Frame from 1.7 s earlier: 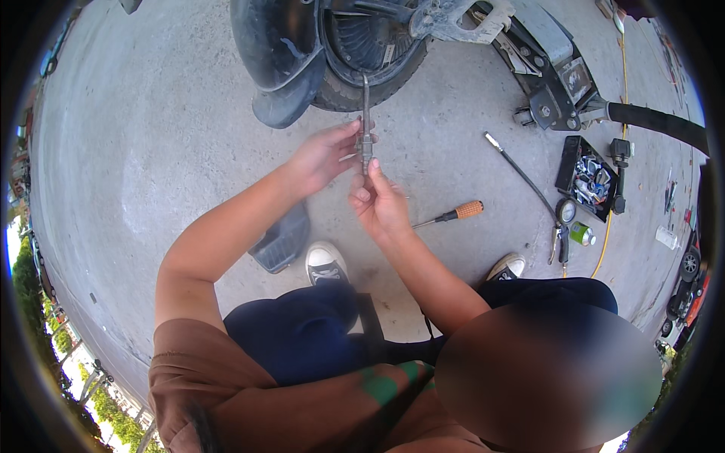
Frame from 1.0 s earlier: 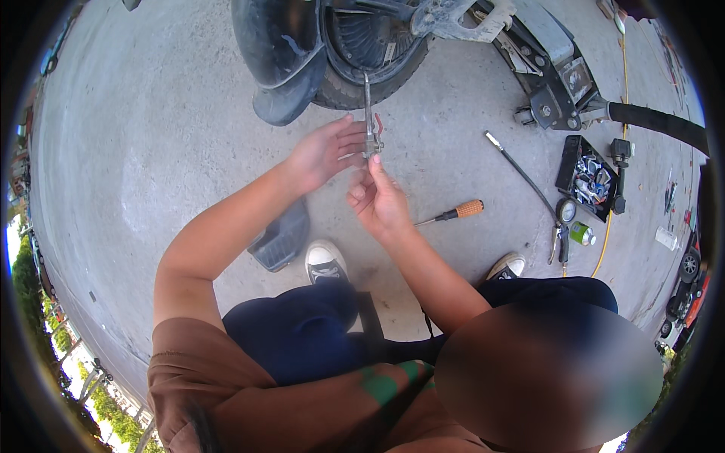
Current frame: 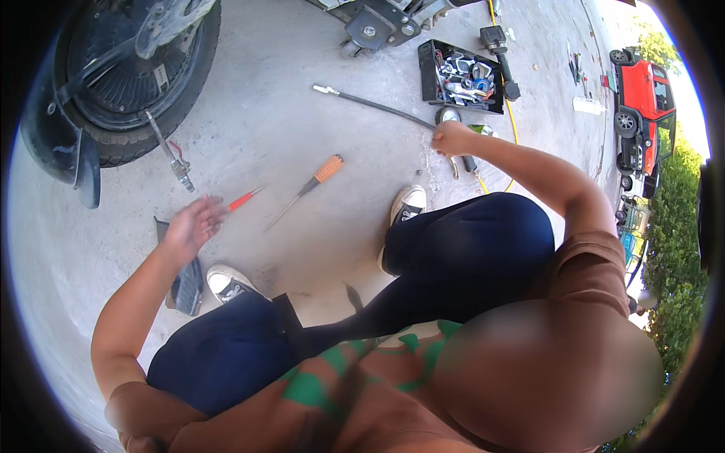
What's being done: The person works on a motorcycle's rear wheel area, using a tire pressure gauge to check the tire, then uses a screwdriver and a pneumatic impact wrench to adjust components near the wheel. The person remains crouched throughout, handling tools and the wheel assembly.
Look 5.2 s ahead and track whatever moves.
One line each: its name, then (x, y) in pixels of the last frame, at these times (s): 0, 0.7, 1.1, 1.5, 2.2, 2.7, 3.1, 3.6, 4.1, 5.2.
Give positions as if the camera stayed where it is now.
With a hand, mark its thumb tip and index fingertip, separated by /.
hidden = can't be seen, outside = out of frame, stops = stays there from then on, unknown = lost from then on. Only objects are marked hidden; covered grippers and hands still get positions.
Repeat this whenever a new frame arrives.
tire inflator gun with pressure gauge: (450, 128) (452, 118) (360, 71) (299, 109) (287, 96) (285, 88) (265, 83) (335, 80) stops
yellow air hose: (485, 188) (504, 200) (459, 180) (425, 187) (431, 189) (427, 187) (427, 184) (481, 105) (440, 113) (604, 192)
left hand: (206, 196)/(223, 200) (389, 170)/(384, 182) (364, 110)/(389, 119) (340, 107)/(342, 114) (316, 88)/(313, 92) (305, 80)/(309, 87) (284, 76)/(290, 83) (318, 168)/(312, 165) (152, 166)/(166, 155) (205, 182)/(209, 188)
right hand: (430, 152)/(441, 156) (455, 149)/(460, 148) (369, 90)/(368, 101) (354, 127)/(353, 129) (337, 137)/(350, 157) (337, 130)/(347, 151) (343, 120)/(349, 145) (301, 162)/(300, 176) (200, 230)/(222, 247) (534, 251)/(532, 266)

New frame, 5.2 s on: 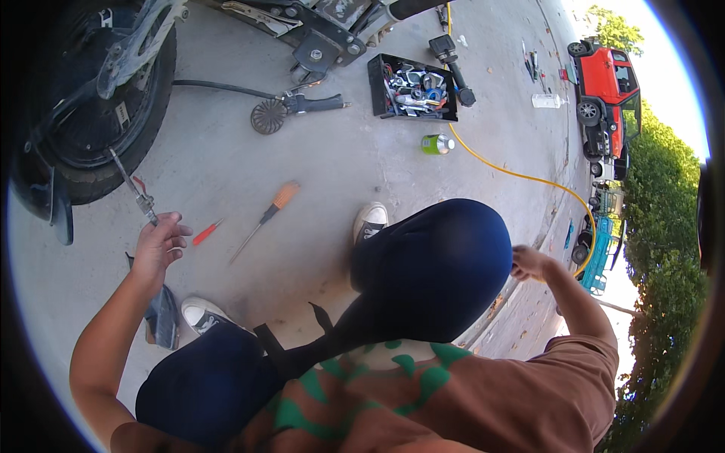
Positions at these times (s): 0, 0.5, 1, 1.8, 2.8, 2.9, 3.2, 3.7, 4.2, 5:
metal air nozzle with red valve lever: (138, 193) (140, 189) (146, 190) (143, 190) (144, 192) (143, 193) (141, 190) (142, 191) (145, 192) (149, 178)
yellow air hose: (566, 189) (240, 274) (314, 242) (290, 252) (281, 254) (280, 253) (289, 257) (293, 251) (224, 269) (233, 267)
left hand: (172, 212)/(176, 217) (131, 180)/(145, 179) (144, 177)/(155, 174) (147, 183)/(155, 183) (148, 184)/(154, 184) (148, 184)/(154, 184) (118, 199)/(129, 190) (72, 173)/(86, 150) (71, 172)/(86, 146) (152, 166)/(160, 168)
right hand: (500, 256)/(500, 271) (129, 159)/(124, 199) (170, 225)/(178, 229) (161, 226)/(168, 228) (156, 222)/(168, 226) (155, 223)/(166, 226) (155, 211)/(159, 225) (156, 212)/(158, 226) (159, 168)/(149, 207) (166, 177)/(160, 191)

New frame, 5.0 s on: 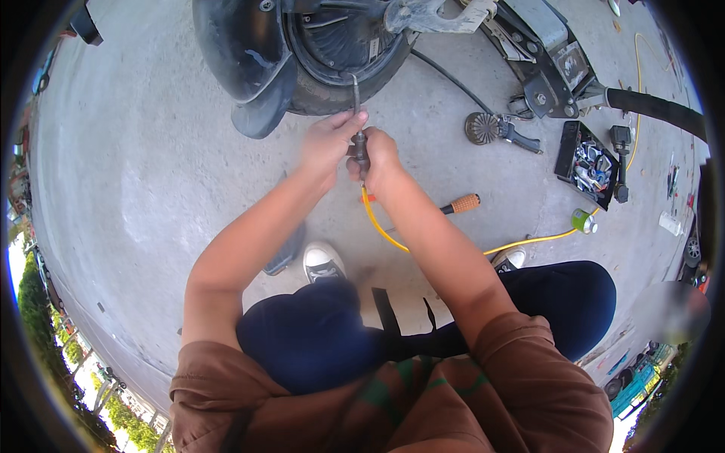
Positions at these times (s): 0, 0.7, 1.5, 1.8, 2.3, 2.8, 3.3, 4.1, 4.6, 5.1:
metal air nozzle with red valve lever: (358, 125) (360, 133) (358, 135) (356, 133) (354, 130) (361, 131) (358, 132) (354, 129) (358, 139) (347, 139)
yellow air hose: (392, 241) (395, 243) (392, 239) (392, 243) (411, 237) (421, 243) (417, 248) (417, 262) (419, 250) (418, 255)
left hand: (365, 114)/(366, 119) (264, 93)/(280, 84) (252, 71)/(273, 50) (247, 69)/(268, 48) (247, 69)/(265, 49) (350, 123)/(361, 121) (358, 155)/(366, 158) (355, 136)/(371, 158) (344, 124)/(356, 110) (337, 78)/(335, 75)
right hand: (366, 130)/(355, 139) (381, 121)/(361, 136) (382, 135)/(356, 148) (380, 141)/(351, 152) (363, 126)/(368, 119) (370, 153)/(366, 126) (360, 126)/(358, 123) (346, 104)/(348, 110) (360, 108)/(348, 113) (341, 110)/(336, 115)

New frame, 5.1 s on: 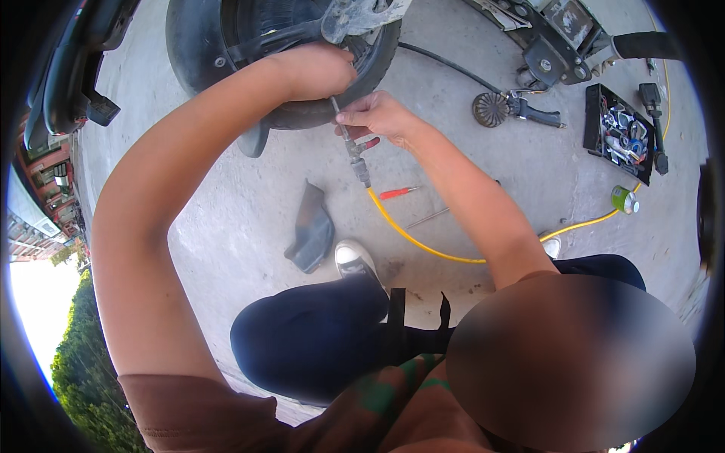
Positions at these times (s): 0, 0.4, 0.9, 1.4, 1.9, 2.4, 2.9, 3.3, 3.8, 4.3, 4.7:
metal air nozzle with red valve lever: (350, 143) (355, 140) (349, 141) (350, 138) (349, 140) (352, 139) (354, 140) (354, 134) (365, 129) stops
yellow air hose: (426, 248) (428, 248) (422, 251) (424, 250) (421, 256) (416, 248) (410, 224) (418, 255) (437, 264) (440, 266) (437, 258)
left hand: (327, 90)/(327, 87) (327, 90)/(330, 86) (326, 94)/(324, 91) (322, 94)/(319, 91) (322, 91)/(320, 90) (321, 92)/(321, 89) (325, 91)/(322, 87) (328, 95)/(333, 91) (392, 174)/(389, 175) (381, 178)/(390, 179) (372, 165)/(392, 163)
right hand: (338, 118)/(338, 122) (339, 119)/(340, 126) (338, 124)/(337, 129) (339, 128)/(337, 132) (355, 137)/(337, 149) (349, 145)/(343, 144) (356, 132)/(352, 134) (367, 137)/(346, 137) (373, 131)/(356, 133) (368, 129)/(366, 131) (350, 123)/(357, 128)

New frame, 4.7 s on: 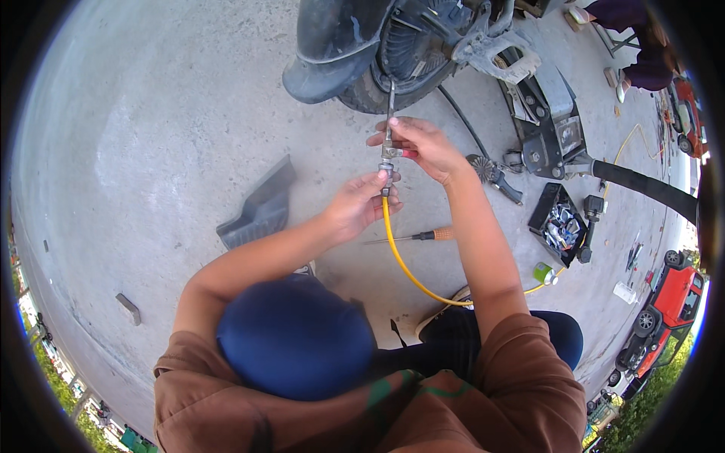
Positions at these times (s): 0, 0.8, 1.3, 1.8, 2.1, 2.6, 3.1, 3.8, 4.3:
metal air nozzle with red valve lever: (389, 136) (388, 138) (386, 142) (378, 140) (373, 140) (376, 138) (395, 140) (386, 142) (373, 145)
yellow air hose: (412, 279) (389, 298) (407, 289) (400, 276) (378, 282) (394, 283) (387, 291) (385, 284) (384, 281)
left hand: (383, 172)/(397, 178) (377, 170)/(388, 175) (378, 169)/(389, 179) (368, 159)/(381, 173) (358, 158)/(372, 169) (372, 169)/(387, 166) (339, 73)/(363, 92) (348, 62)/(370, 72) (346, 126)/(351, 137)
right hand: (388, 125)/(383, 131) (399, 96)/(388, 98) (389, 97)/(385, 104) (383, 98)/(381, 103) (379, 95)/(376, 100) (372, 93)/(377, 95) (390, 93)/(396, 97) (393, 96)/(388, 102) (375, 119)/(372, 122)

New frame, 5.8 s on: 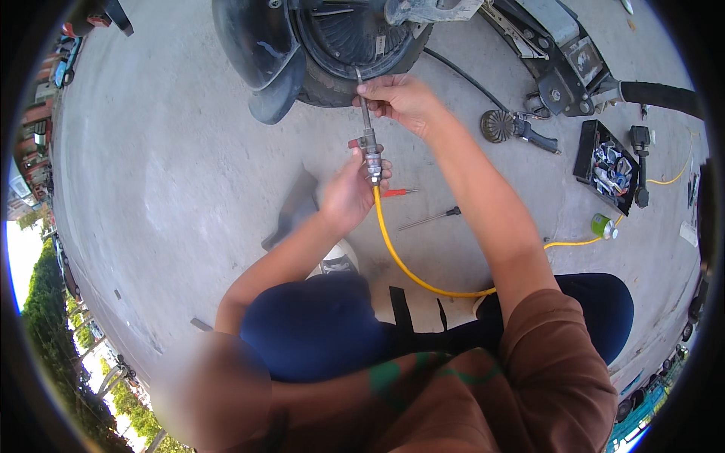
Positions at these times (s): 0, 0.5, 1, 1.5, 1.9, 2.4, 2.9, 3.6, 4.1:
yellow air hose: (411, 276) (440, 258) (424, 228) (406, 261) (408, 263) (405, 266) (404, 274) (400, 284) (407, 287)
left hand: (360, 148)/(374, 152) (365, 154)/(378, 155) (363, 156)/(375, 160) (349, 153)/(363, 163) (362, 157)/(368, 160) (350, 151)/(359, 151) (354, 139)/(371, 145) (347, 146)/(356, 154) (365, 156)/(366, 149)

